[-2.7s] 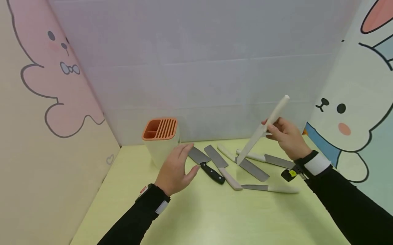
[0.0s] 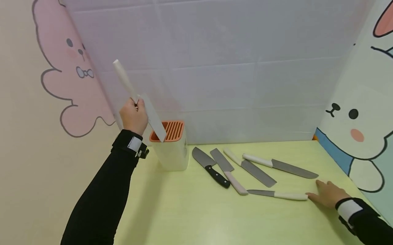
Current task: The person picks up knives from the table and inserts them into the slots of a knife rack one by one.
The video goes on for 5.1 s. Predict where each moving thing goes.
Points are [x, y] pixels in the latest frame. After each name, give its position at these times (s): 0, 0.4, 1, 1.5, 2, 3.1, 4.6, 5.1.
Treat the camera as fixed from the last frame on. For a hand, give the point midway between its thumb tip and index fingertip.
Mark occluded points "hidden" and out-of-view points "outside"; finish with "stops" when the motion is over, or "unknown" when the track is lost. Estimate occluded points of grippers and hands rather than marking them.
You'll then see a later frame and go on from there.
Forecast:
all-white cleaver: [141, 102] [144, 101] [152, 108] [159, 115] [163, 121] [166, 125] stops
left hand: [141, 103] [144, 100] [152, 107] [160, 116] [164, 122] [168, 128] [166, 129] [169, 131]

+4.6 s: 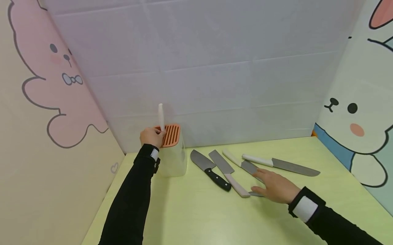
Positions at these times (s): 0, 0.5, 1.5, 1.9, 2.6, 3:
long white-handled chef's knife: [280, 164] [280, 164] [280, 164] [279, 163] [277, 163] [272, 149]
right hand: [251, 183] [255, 184] [268, 176] [268, 164] [267, 163] [264, 151]

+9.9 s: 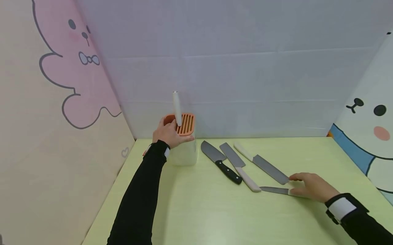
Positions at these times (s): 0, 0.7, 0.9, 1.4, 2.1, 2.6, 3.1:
small white-handled paring knife: [290, 192] [293, 192] [294, 192] [297, 190] [291, 174] [283, 166] [281, 151]

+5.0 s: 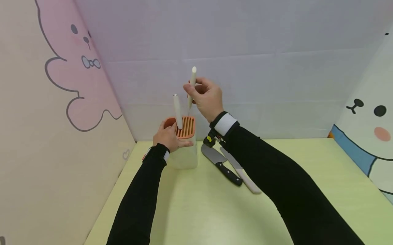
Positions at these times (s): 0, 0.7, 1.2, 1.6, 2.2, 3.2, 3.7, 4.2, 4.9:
small white-handled paring knife: hidden [182, 108] [178, 117] [180, 122] [181, 127] stops

